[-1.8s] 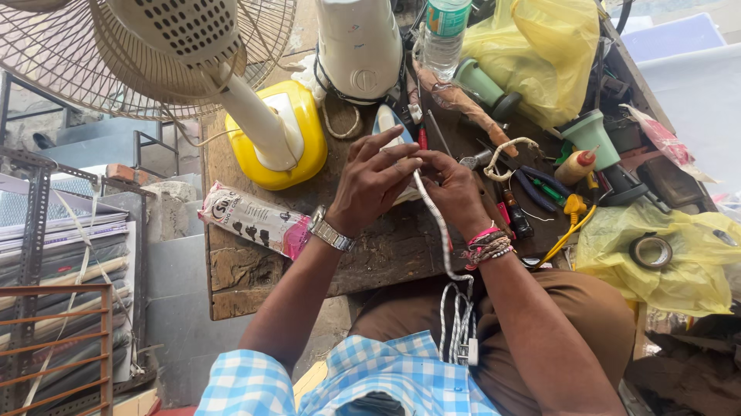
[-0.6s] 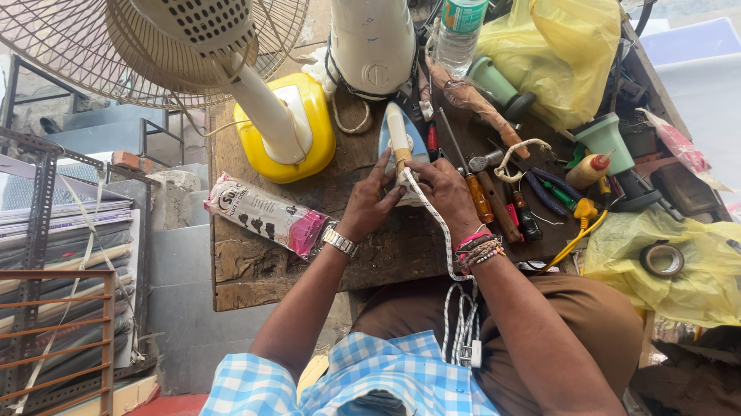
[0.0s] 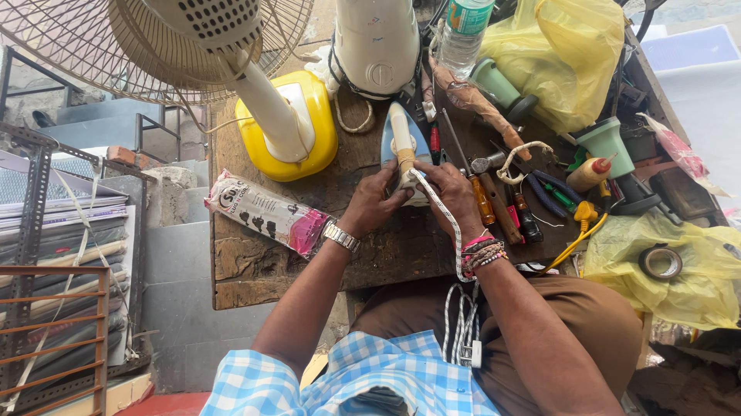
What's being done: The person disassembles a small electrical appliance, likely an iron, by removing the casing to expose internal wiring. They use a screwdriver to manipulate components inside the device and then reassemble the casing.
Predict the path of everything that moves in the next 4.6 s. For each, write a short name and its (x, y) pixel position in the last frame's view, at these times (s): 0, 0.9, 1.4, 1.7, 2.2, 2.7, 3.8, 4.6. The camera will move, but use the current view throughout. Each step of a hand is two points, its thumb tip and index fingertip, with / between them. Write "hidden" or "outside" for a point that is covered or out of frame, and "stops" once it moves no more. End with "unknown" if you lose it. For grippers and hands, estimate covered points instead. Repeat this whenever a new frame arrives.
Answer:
left hand: (411, 192)/(396, 156) (406, 194)/(401, 158) (408, 190)/(403, 160) (421, 183)/(410, 155) (423, 184)/(413, 163) (423, 178)/(414, 156) (421, 183)/(409, 138) (408, 156)/(403, 123)
right hand: (421, 185)/(416, 162) (404, 188)/(415, 163) (408, 186)/(423, 167) (424, 205)/(446, 160) (412, 202)/(440, 166) (414, 196)/(440, 157) (413, 193)/(442, 158) (406, 201)/(441, 157)

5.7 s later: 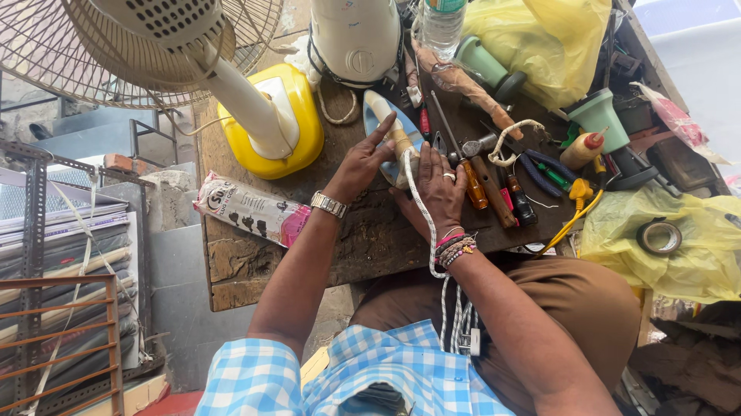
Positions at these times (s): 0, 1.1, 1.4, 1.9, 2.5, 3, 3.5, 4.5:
blue and white electric iron with cord: (395, 139) (389, 134) (397, 137) (402, 123) (409, 108) (416, 101) (407, 106) (410, 107)
left hand: (393, 144)/(393, 113) (392, 136)/(371, 105) (398, 112)/(387, 87) (401, 95)/(393, 77) (412, 82)/(410, 59) (421, 74)/(414, 47) (413, 143)/(411, 78) (410, 136)/(414, 93)
right hand: (393, 192)/(428, 142) (414, 181)/(415, 134) (422, 174)/(423, 123) (424, 159)/(424, 121) (439, 117)/(431, 90) (443, 109)/(437, 83) (436, 124)/(426, 101) (431, 133)/(426, 92)

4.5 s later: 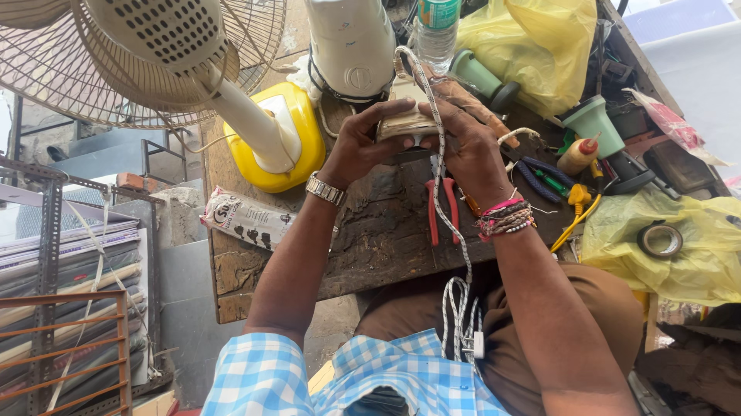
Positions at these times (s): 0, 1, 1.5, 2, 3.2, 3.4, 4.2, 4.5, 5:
left hand: (408, 146)/(410, 104) (395, 126)/(403, 101) (401, 117)/(404, 92) (403, 112)/(405, 90) (415, 124)/(417, 95) (412, 123)/(413, 95) (392, 125)/(385, 85) (391, 128)/(381, 88) (405, 151)/(394, 93)
right hand: (427, 142)/(421, 103) (425, 135)/(431, 100) (418, 141)/(417, 129) (421, 134)/(431, 123) (422, 136)/(423, 120) (420, 134)/(418, 123) (412, 149)/(397, 133) (419, 131)/(434, 109) (421, 136)/(421, 90)

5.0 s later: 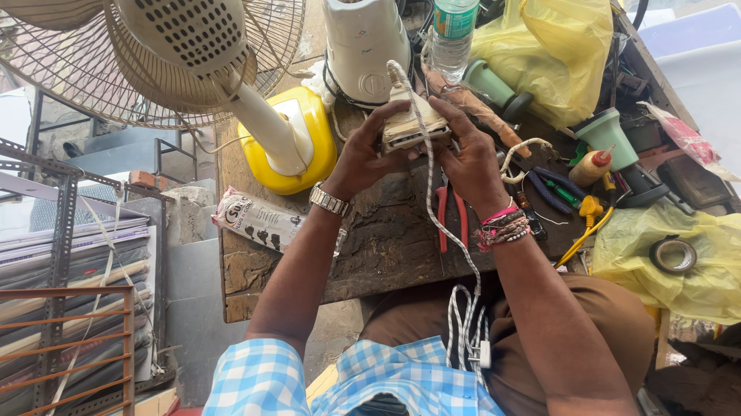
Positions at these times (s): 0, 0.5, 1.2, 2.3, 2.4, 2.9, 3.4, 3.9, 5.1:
blue and white electric iron with cord: (411, 125) (413, 125) (396, 170) (403, 190) (402, 190) (398, 195) (397, 194) (402, 193) (399, 189)
left hand: (415, 159)/(407, 102) (414, 157)/(402, 97) (418, 204)/(413, 168) (413, 208)/(428, 182) (413, 207)/(428, 181) (422, 197)/(423, 182) (422, 192)/(429, 174) (422, 192)/(432, 176) (414, 207)/(424, 182)
right hand: (432, 145)/(433, 100) (437, 137)/(430, 112) (465, 166)/(457, 152) (426, 218)/(433, 182) (427, 215)/(434, 181) (435, 217)/(428, 180) (429, 216)/(435, 179) stops

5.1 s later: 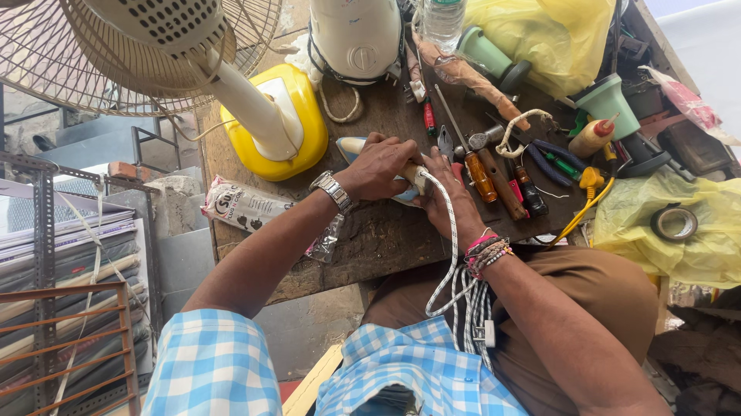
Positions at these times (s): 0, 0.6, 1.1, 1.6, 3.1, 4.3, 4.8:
blue and white electric iron with cord: (390, 170) (386, 165) (407, 154) (409, 149) (414, 141) stops
left hand: (406, 188)/(416, 162) (400, 193)/(370, 147) (410, 195)/(390, 131) (407, 195)/(386, 143) (411, 117)/(398, 84) (393, 97)/(372, 67) (397, 98)/(376, 69)
right hand: (419, 199)/(425, 154) (415, 200)/(421, 170) (417, 204)/(413, 179) (409, 208)/(409, 171) (422, 189)/(418, 126) (477, 141)/(482, 110) (457, 154)/(472, 117)

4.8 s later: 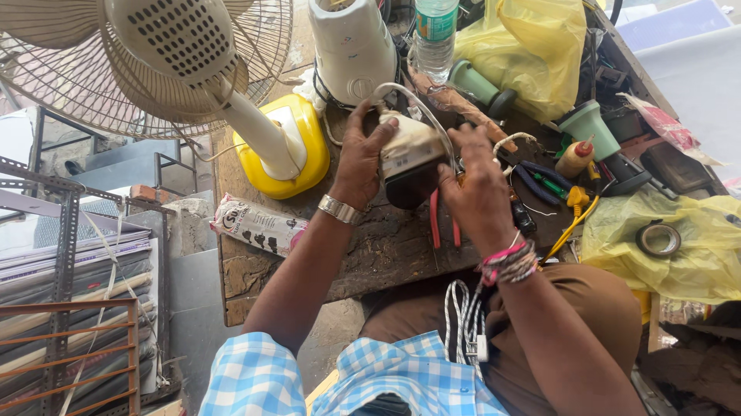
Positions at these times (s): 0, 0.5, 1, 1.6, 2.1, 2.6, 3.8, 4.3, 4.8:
blue and white electric iron with cord: (411, 156) (428, 156) (425, 155) (446, 167) (447, 168) (452, 169) (453, 168) (450, 171) (448, 173)
left hand: (391, 119)/(373, 95) (413, 148)/(389, 126) (425, 176)/(391, 109) (442, 203)/(425, 142) (441, 217)/(442, 156) (441, 218)/(426, 143) (436, 221)/(424, 143) (437, 221)/(427, 146) (435, 223)/(419, 140)
right hand: (445, 166)/(455, 132) (429, 169)/(456, 138) (459, 164)/(473, 136) (443, 188)/(448, 153) (458, 203)/(451, 128) (455, 198)/(458, 126) (462, 199)/(458, 125) (447, 201)/(449, 126) (446, 205)/(451, 123)

